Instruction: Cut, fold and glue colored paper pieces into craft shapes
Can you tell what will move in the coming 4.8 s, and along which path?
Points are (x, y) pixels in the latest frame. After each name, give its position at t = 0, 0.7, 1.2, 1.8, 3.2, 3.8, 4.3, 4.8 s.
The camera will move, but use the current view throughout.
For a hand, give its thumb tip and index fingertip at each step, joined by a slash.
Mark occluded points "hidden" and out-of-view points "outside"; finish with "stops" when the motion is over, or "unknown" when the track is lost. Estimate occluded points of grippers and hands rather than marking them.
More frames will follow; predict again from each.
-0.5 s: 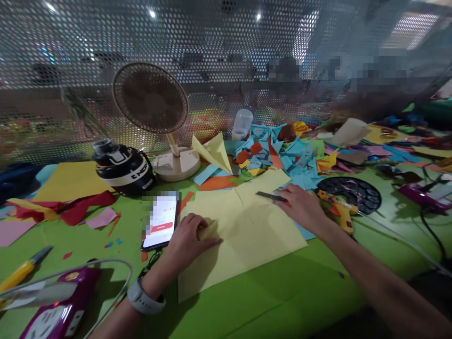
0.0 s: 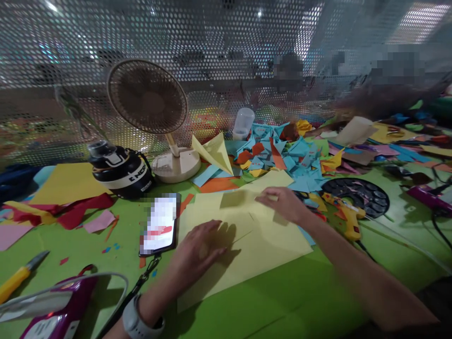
yellow folded paper piece: (237, 209) (241, 222) (227, 240) (225, 226) (228, 222) (228, 228) (222, 227) (231, 225)
left hand: (223, 248)/(220, 225) (234, 273)/(230, 226) (204, 248)/(217, 236) (192, 225)/(175, 198) (215, 242)/(221, 234) (217, 237)/(221, 242) (210, 243)/(211, 232) (251, 293)/(234, 233)
right hand: (257, 199)/(259, 202) (243, 214)/(244, 197) (245, 217)/(241, 212) (235, 233)/(235, 237) (251, 227)/(247, 232) (238, 233)/(241, 237) (240, 231)/(243, 235) (238, 229)/(242, 235)

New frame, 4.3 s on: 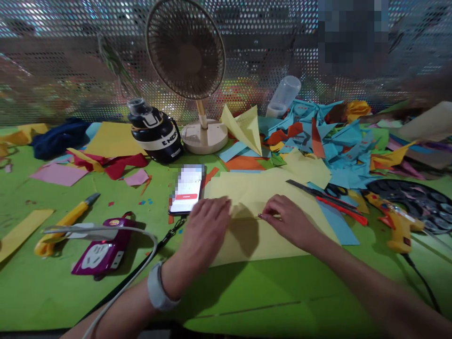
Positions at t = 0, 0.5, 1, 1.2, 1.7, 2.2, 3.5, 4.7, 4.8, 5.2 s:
yellow folded paper piece: (246, 206) (255, 205) (258, 205) (259, 205) (262, 207) (264, 205) (254, 208) (256, 208) (256, 209) (253, 209)
left hand: (233, 218)/(234, 208) (268, 273)/(258, 214) (269, 273)/(259, 214) (268, 272)/(259, 215) (268, 268)/(259, 215) (267, 268)/(259, 215) (248, 270)/(234, 214) (263, 279)/(237, 212) (254, 275)/(230, 213) (239, 223)/(240, 209)
right hand: (262, 214)/(265, 218) (261, 211)/(264, 218) (266, 215)/(268, 218) (268, 215)/(269, 217) (273, 215)/(275, 217) (280, 212)/(276, 200) (274, 249)/(278, 207) (275, 249)/(278, 208) (277, 245)/(277, 208) (267, 220)/(267, 215)

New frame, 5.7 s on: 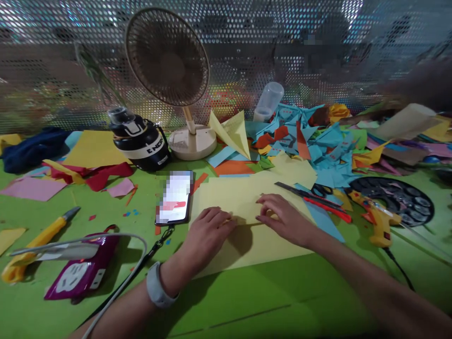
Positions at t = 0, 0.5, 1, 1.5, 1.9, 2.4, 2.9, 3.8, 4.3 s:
yellow folded paper piece: (246, 213) (243, 213) (241, 212) (247, 210) (248, 209) (249, 209) (254, 207) (245, 206) (245, 208)
left hand: (229, 226)/(237, 223) (229, 225)/(234, 224) (227, 218)/(227, 223) (245, 241)/(242, 217) (258, 256)/(244, 216) (256, 257)/(236, 217) (266, 261)/(247, 214) (275, 266)/(249, 214) (254, 272)/(222, 219)
right hand: (257, 219)/(261, 218) (254, 221)/(254, 221) (253, 215)/(257, 218) (253, 214)/(257, 218) (253, 214)/(260, 218) (258, 211)/(269, 215) (265, 209)/(276, 213) (251, 204)/(246, 187) (275, 203)/(271, 186)

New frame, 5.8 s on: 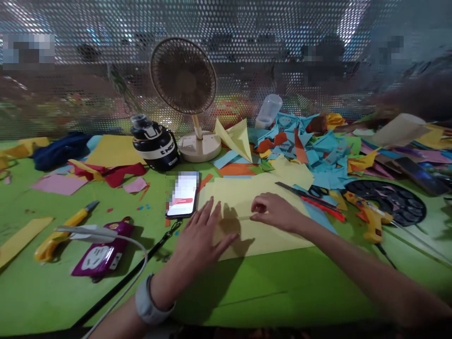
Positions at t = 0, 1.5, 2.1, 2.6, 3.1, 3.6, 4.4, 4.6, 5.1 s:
yellow folded paper piece: (240, 209) (253, 229) (241, 216) (239, 223) (241, 208) (245, 210) (246, 206) stops
left hand: (236, 235)/(221, 205) (248, 208)/(242, 221) (243, 204)/(239, 213) (242, 203)/(236, 210) (246, 206)/(249, 212) (250, 213)/(254, 210) (243, 204)/(241, 214) (241, 203)/(240, 212) (240, 204)/(239, 210)
right hand: (253, 217)/(254, 214) (260, 205)/(252, 191) (258, 226)/(242, 212) (251, 239)/(239, 238) (249, 221)/(245, 217) (249, 217)/(248, 214) (254, 211)/(252, 201) (256, 208)/(258, 191) (251, 206)/(253, 204)

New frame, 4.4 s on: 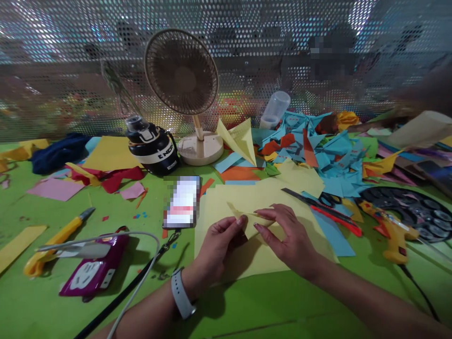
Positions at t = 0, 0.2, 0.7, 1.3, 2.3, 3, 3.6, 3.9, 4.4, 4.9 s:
yellow folded paper piece: (250, 220) (250, 220) (251, 218) (250, 216) (250, 218) (248, 217) (250, 218) (245, 224) (252, 206) (256, 204)
left hand: (246, 218)/(244, 229) (244, 217)/(242, 226) (243, 219)/(242, 223) (241, 216)/(237, 217) (241, 216)/(238, 217) (239, 214)/(236, 218) (245, 219)/(242, 217) (242, 237)/(251, 209) (244, 214)/(243, 215) (239, 212)/(236, 220)
right hand: (259, 226)/(257, 215) (261, 222)/(264, 203) (255, 221)/(258, 217) (265, 210)/(259, 222) (249, 232)/(248, 229) (250, 227)/(249, 234) (265, 211)/(255, 238) (255, 229)/(250, 238) (262, 213)/(273, 224) (331, 202)/(333, 201)

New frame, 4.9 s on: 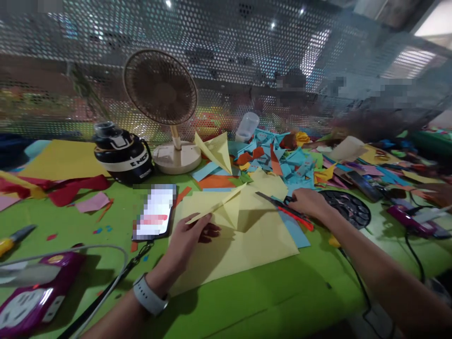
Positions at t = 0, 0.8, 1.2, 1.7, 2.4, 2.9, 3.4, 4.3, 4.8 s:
yellow folded paper piece: (232, 206) (223, 207) (223, 204) (226, 210) (199, 196) stops
black-handled scissors: (291, 201) (314, 203) (255, 187) (249, 196) (236, 221) (232, 234) stops
left hand: (217, 214)/(214, 223) (211, 210)/(207, 218) (209, 209)/(206, 217) (214, 214)/(212, 222) (203, 206)/(202, 212) stops
right hand: (293, 203)/(294, 202) (308, 210)/(308, 206) (245, 199)/(250, 198) (235, 210)/(249, 201) (228, 234)/(240, 236) (224, 248)/(236, 247) (221, 247)/(235, 246) stops

